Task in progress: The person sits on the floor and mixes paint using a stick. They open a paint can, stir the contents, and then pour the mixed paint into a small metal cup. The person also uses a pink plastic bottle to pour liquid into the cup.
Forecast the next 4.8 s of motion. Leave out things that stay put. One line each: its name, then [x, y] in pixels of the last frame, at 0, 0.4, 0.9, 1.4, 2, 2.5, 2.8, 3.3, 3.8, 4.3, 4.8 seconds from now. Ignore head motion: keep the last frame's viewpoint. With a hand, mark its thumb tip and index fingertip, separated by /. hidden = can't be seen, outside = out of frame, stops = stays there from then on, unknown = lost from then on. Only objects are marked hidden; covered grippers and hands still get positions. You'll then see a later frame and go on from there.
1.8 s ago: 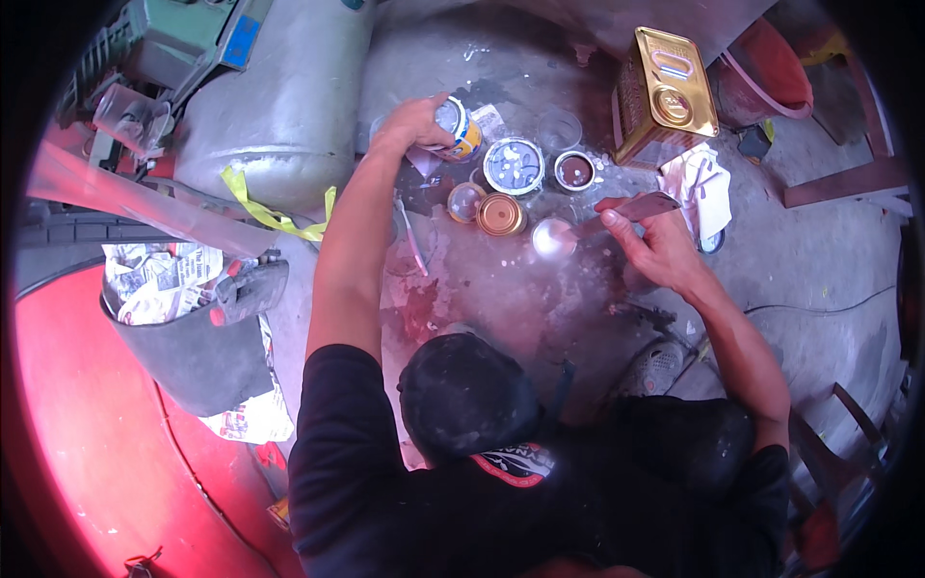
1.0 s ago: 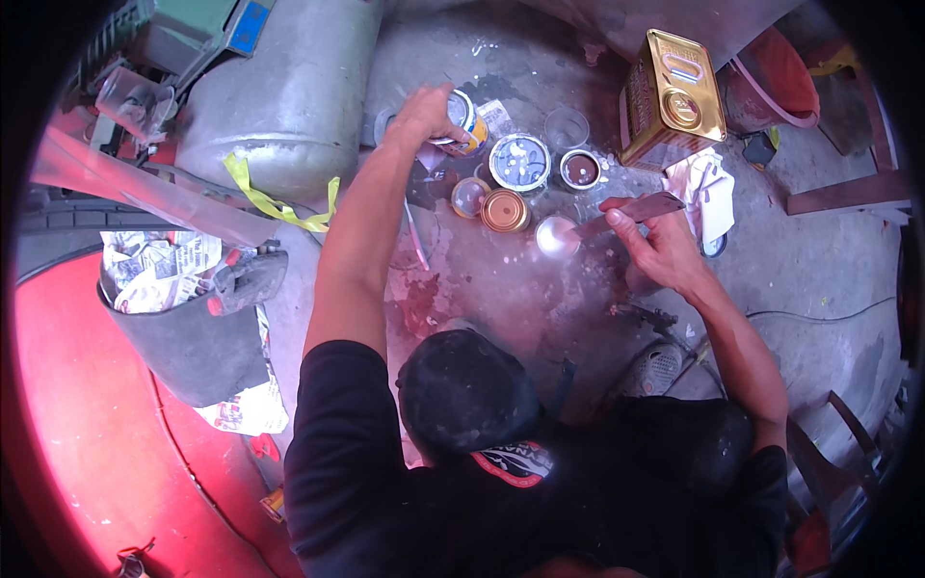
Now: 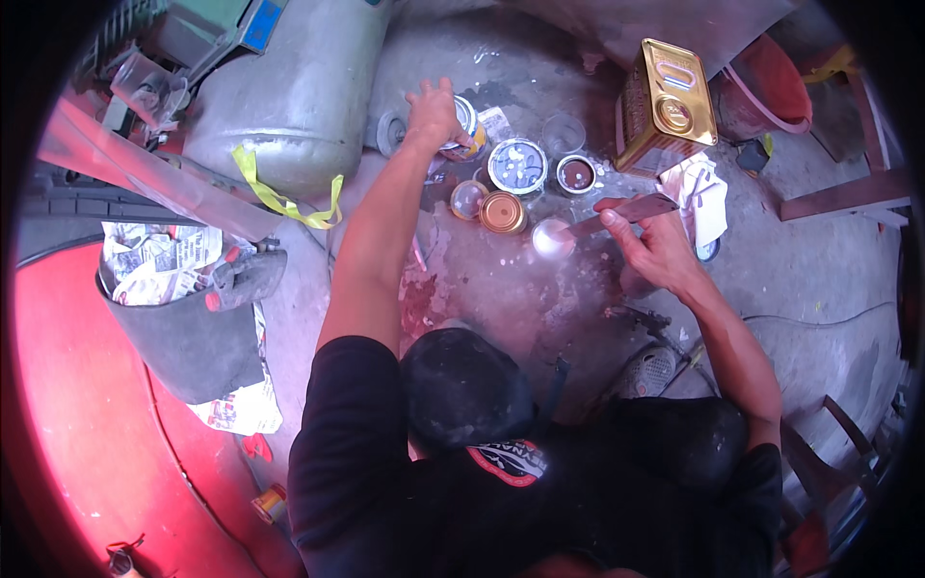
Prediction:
flat paint stirring stick: [623, 215] [623, 217] [625, 214] [611, 221] [633, 143] [548, 198] [536, 200] [513, 183] stops
small can with copper-colored lid: [502, 212] [502, 212] [502, 212] [502, 212] [502, 212] [502, 212] [501, 222] [453, 249] stops
left hand: [465, 144]/[443, 92] [461, 140]/[434, 91] [460, 136]/[434, 92] [462, 133]/[443, 100] [472, 324]/[472, 311] [513, 252]/[480, 213] [523, 241]/[488, 194] [474, 260]/[434, 231] [474, 229]/[464, 204] [661, 318]/[636, 242] [640, 304]/[604, 257]
right hand: [605, 216]/[602, 213] [605, 218]/[601, 214] [607, 219]/[604, 215] [595, 224]/[593, 219] [639, 153]/[622, 138] [552, 206]/[527, 183] [540, 209]/[516, 186] [522, 217]/[508, 196] [665, 289]/[681, 288] [631, 339]/[638, 320] [704, 251]/[714, 244]

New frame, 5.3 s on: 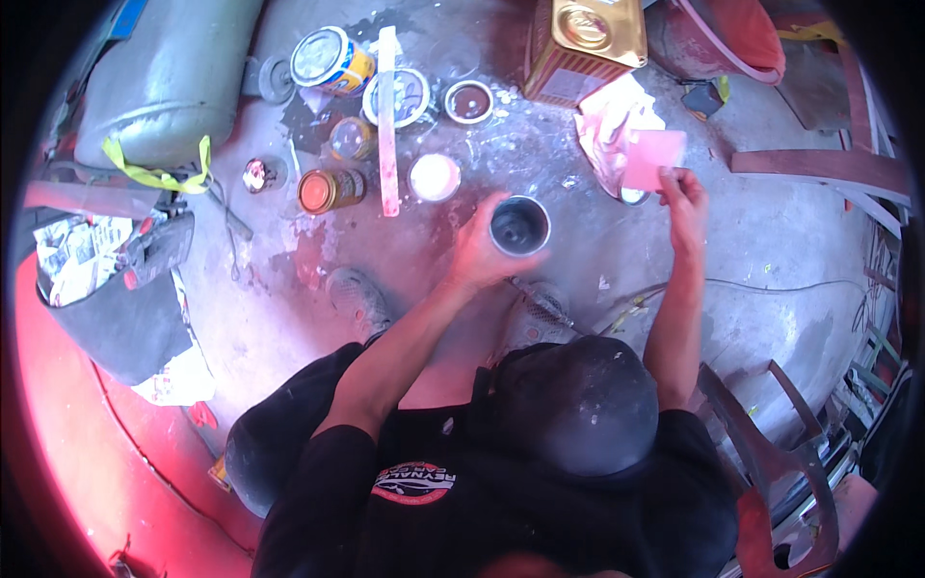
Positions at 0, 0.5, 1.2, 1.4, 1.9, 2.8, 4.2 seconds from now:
spray gun with metal cup: [519, 228] [530, 247] [539, 267] [538, 292] [535, 303] [542, 303] hidden
paper cone paint strainer: [653, 159] [554, 201] [554, 215] [558, 237] [544, 251] [551, 245] [553, 234]
clear plastic mixing cup: [435, 176] [435, 176] [435, 176] [435, 176] [435, 176] [588, 147] [621, 254]
left hand: [542, 257]/[504, 195] [549, 277]/[510, 199] [529, 253]/[528, 224] [532, 252]/[524, 228] [521, 257]/[514, 239] [517, 252]/[515, 237] [515, 235]/[520, 221]
right hand: [663, 171]/[661, 177] [575, 237]/[584, 234] [526, 274]/[537, 251] [629, 191]/[620, 190] [474, 203]/[470, 146] [558, 170]/[578, 135] [616, 272]/[628, 219]

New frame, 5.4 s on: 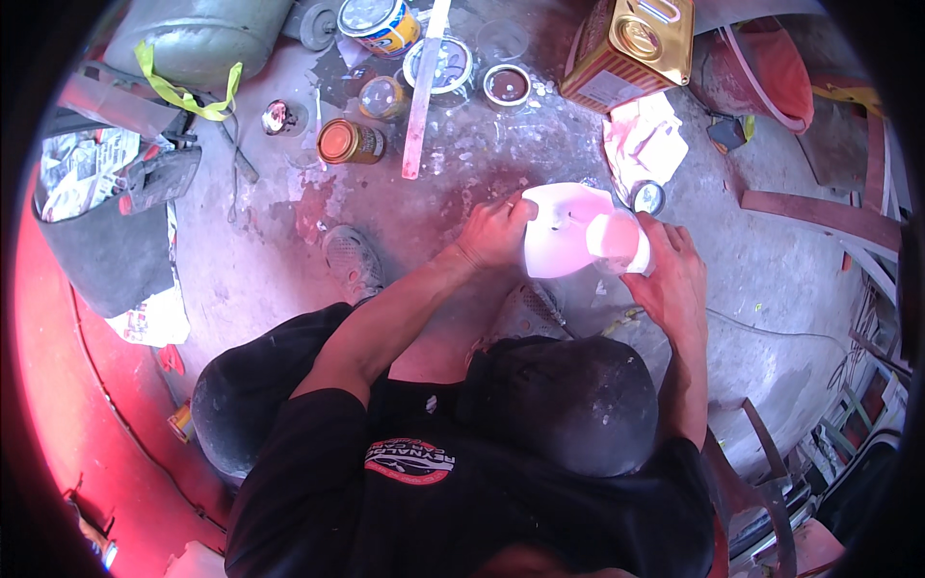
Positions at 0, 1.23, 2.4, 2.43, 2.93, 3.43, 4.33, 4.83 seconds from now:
paper cone paint strainer: [562, 228] [565, 228] [567, 227] [567, 227] [563, 225] [570, 228] [548, 244] [551, 248]
clear plastic mixing cup: [620, 243] [621, 239] [625, 239] [625, 239] [616, 233] [632, 237] [566, 157] [521, 134]
left hand: [526, 226]/[530, 211] [531, 230]/[531, 209] [533, 233]/[533, 209] [534, 232]/[534, 209] [536, 237]/[535, 207] [535, 233]/[538, 202] [528, 257]/[520, 201] [527, 257]/[520, 207]
right hand: [623, 266]/[639, 218] [628, 268]/[640, 214] [632, 262]/[635, 207] [633, 262]/[634, 206] [641, 244]/[610, 195] [641, 256]/[635, 194] [545, 173]/[563, 141] [556, 168]/[572, 138]

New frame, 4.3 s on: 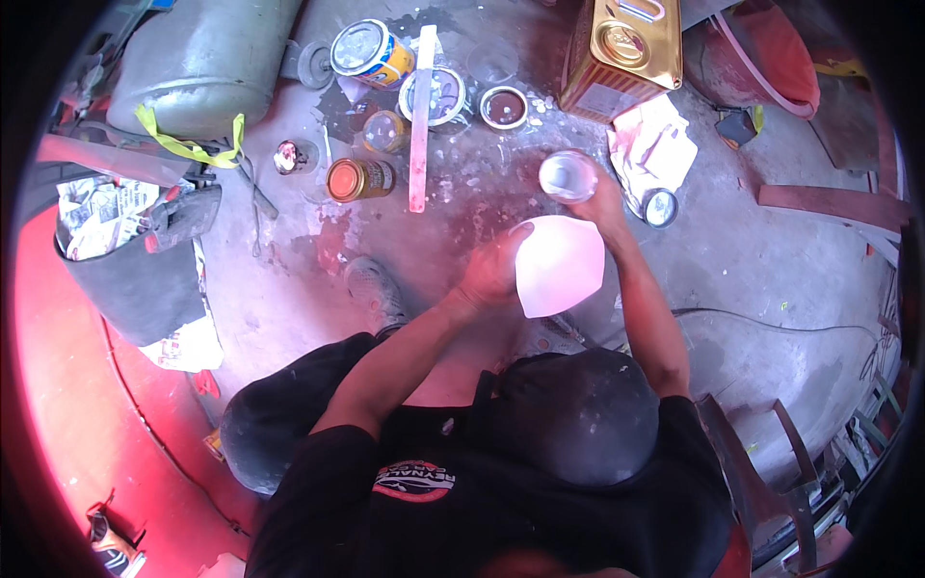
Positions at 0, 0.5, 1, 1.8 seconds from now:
spray gun with metal cup: [555, 318] [559, 322] [550, 301] [553, 258]
paper cone paint strainer: [559, 264] [563, 268] [567, 244] [567, 140]
clear plastic mixing cup: [568, 176] [521, 157] stops
left hand: [541, 278]/[528, 225] [541, 278]/[528, 230] [552, 277]/[517, 199] [560, 292]/[543, 219]
right hand: [552, 191]/[568, 156] [564, 185]/[577, 152] [612, 237]/[605, 237] [598, 161]/[591, 167]

